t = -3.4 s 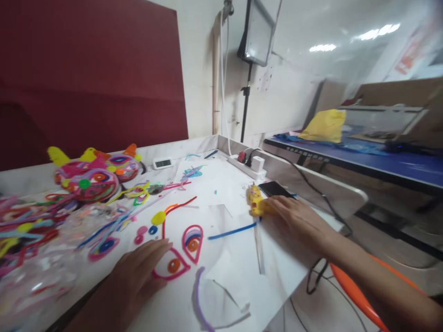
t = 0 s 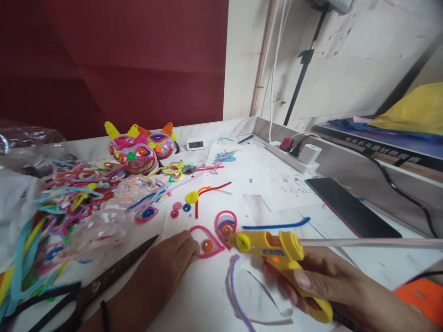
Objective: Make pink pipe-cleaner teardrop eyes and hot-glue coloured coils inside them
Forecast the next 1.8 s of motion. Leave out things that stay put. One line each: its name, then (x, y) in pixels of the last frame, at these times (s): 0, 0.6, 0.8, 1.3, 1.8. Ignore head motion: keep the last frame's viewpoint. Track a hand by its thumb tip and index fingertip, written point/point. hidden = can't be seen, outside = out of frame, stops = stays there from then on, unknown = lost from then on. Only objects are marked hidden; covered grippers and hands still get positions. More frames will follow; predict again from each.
yellow hot glue gun: (278, 254) (273, 252) (271, 252) (267, 252) (270, 254)
right hand: (287, 271)/(272, 278) (282, 273)/(266, 280) (280, 272)/(266, 280) (275, 271)/(263, 278) (276, 271)/(266, 280)

